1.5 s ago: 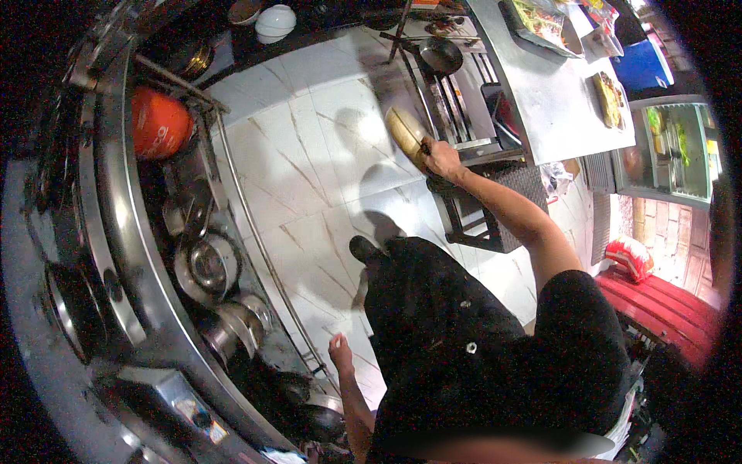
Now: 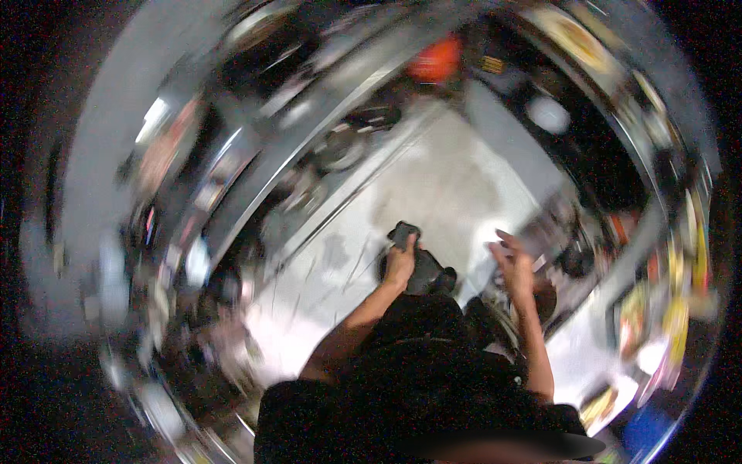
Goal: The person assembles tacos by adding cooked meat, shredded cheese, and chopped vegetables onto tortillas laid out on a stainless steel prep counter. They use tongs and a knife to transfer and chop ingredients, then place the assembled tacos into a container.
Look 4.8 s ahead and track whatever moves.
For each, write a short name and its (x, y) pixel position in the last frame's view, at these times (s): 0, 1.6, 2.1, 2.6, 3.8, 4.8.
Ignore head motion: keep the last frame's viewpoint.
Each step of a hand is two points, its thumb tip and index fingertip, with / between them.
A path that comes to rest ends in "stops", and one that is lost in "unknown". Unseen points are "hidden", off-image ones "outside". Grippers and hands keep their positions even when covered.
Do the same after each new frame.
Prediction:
clear plastic tub of cooked meat: (643, 377) (643, 377) (643, 377) (643, 377) (643, 377) (629, 384)
left hand: (409, 234)/(411, 244) (83, 339)/(80, 337) unknown
right hand: (487, 246)/(494, 235) (420, 197)/(436, 177) (574, 193)/(583, 183) (612, 148)/(619, 136) (611, 360)/(612, 372) (626, 392)/(625, 390)

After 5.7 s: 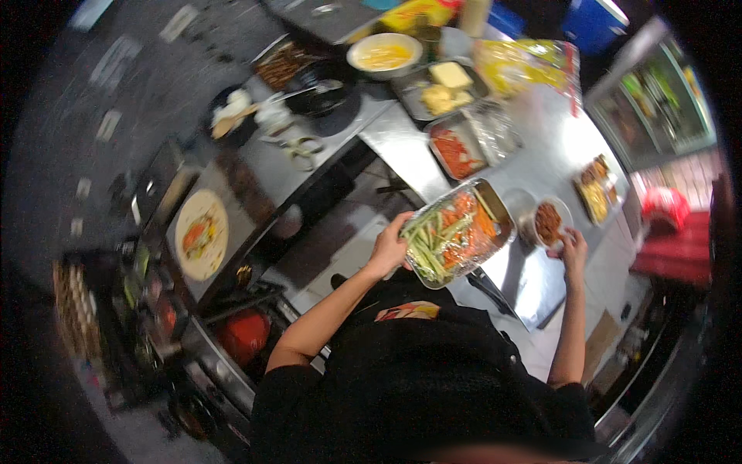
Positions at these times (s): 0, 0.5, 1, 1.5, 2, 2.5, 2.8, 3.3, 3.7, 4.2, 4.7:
metal tray of carrot and cucumber sticks: (456, 233) (300, 206) (283, 161) (282, 152) (278, 156) (298, 159) (297, 157) (294, 155) (269, 152) stops
clear plastic tub of cooked meat: (545, 223) (486, 214) (429, 200) (405, 155) (359, 113) (346, 110) stops
cucumber stick: hidden hidden hidden hidden hidden hidden hidden (238, 142) (227, 193) (222, 213) (222, 213)
left hand: (401, 243)/(411, 215) (298, 242)/(278, 225) (290, 183)/(279, 176) (292, 187)/(271, 181) (249, 163)/(252, 152) (275, 157)/(280, 149) (272, 156)/(274, 152) (228, 156)/(230, 151) (231, 209)/(234, 213) (242, 226)/(239, 229) (235, 270)/(233, 271)
right hand: (563, 234)/(563, 227) (520, 221)/(519, 210) (471, 198)/(470, 185) (439, 139)/(429, 125) (387, 105)/(392, 92) (331, 156)/(345, 146) (331, 154)/(342, 147) (325, 155)/(338, 144) (184, 103)/(174, 99) (134, 237)/(123, 239) (185, 272)/(179, 265)

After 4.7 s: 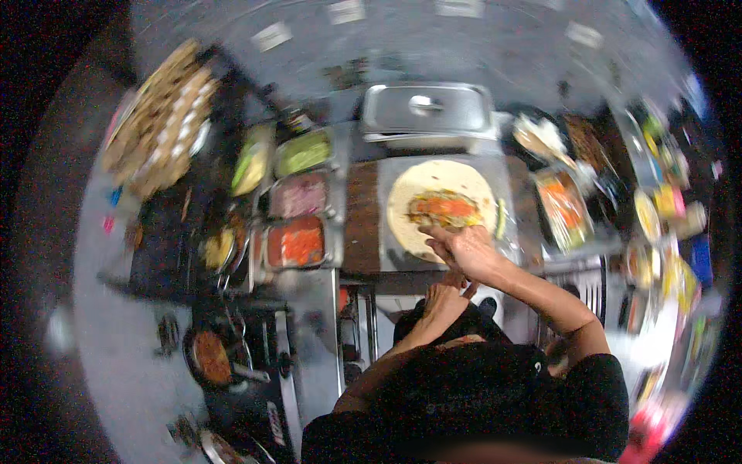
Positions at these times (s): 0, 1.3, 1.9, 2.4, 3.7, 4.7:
left hand: (477, 283)/(466, 278) outside outside unknown
right hand: (440, 245)/(433, 229) outside outside unknown

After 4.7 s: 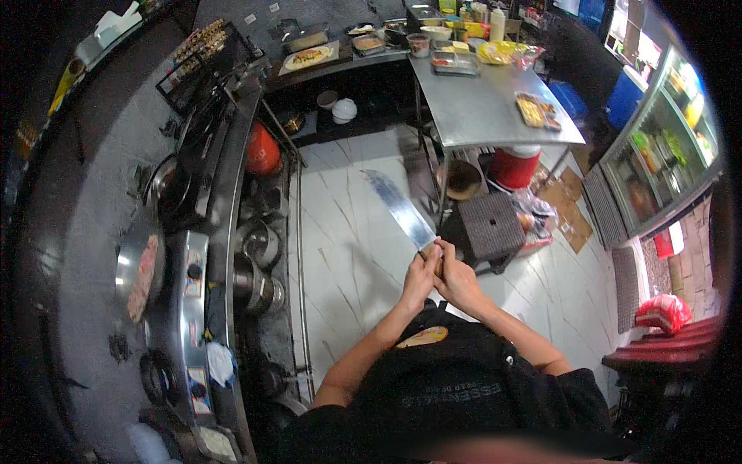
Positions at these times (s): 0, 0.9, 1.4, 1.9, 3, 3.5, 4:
large kitchen knife: (406, 217) (378, 78) (366, 57) (366, 60) (359, 51) (353, 56) (352, 55)
left hand: (436, 246)/(437, 240) (279, 81)/(279, 78) (287, 72)/(285, 76) (289, 69)/(286, 73) (345, 57)/(345, 55) stops
right hand: (431, 273)/(441, 245) (375, 94)/(380, 96) (363, 68)/(366, 71) (359, 72)/(361, 74) (360, 57)/(366, 58) stops

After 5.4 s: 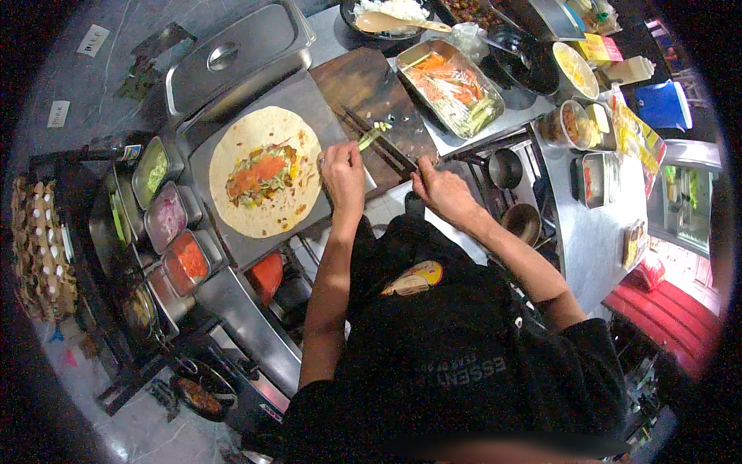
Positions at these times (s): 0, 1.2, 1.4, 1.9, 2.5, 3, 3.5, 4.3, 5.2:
large kitchen knife: (384, 143) (387, 141) (392, 136) (387, 143) (394, 132) (385, 137) (383, 148) (409, 122) (408, 134)
left hand: (356, 148)/(352, 145) (361, 145)/(359, 141) (361, 141)/(360, 136) (361, 147)/(356, 142) (375, 147)/(361, 133) (365, 147)/(363, 143) (362, 148)/(361, 145) (363, 140)/(357, 121) (379, 144)/(371, 107)
right hand: (413, 178)/(424, 170) (417, 173)/(427, 168) (420, 174)/(432, 168) (413, 178)/(423, 172) (424, 173)/(434, 167) (416, 176)/(427, 170) (412, 182)/(422, 175) (431, 161)/(443, 154) (423, 171)/(420, 171)

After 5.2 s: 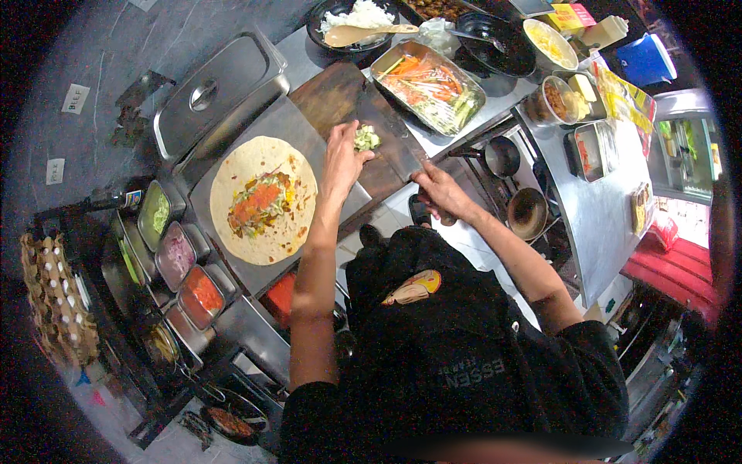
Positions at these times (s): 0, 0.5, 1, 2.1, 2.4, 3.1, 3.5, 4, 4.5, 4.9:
chopped cucumber pieces: (366, 138) (353, 147) (507, 99) (563, 109) stops
large kitchen knife: (395, 142) (376, 175) (516, 134) (576, 123) (579, 124) (574, 134) (557, 135) (555, 130) (545, 119) (535, 110)
small bunch of carrot sticks: hidden hidden hidden hidden hidden hidden hidden (383, 50) (350, 132) (352, 125)
left hand: (369, 156)/(355, 120) (352, 161)/(341, 133) (495, 115)/(497, 84) (559, 95)/(558, 93) (566, 101)/(565, 98) (389, 73)/(392, 70) (399, 84)/(394, 74) (390, 54)/(385, 56) (353, 119)/(346, 123) (343, 116)/(330, 109)
right hand: (415, 175)/(413, 176) (392, 195)/(390, 191) (526, 167)/(520, 176) (579, 160)/(584, 161) (582, 161)/(581, 162) (572, 170)/(567, 178) (554, 174)/(549, 182) (553, 170)/(548, 179) (548, 161)/(542, 164) (541, 156)/(536, 160)

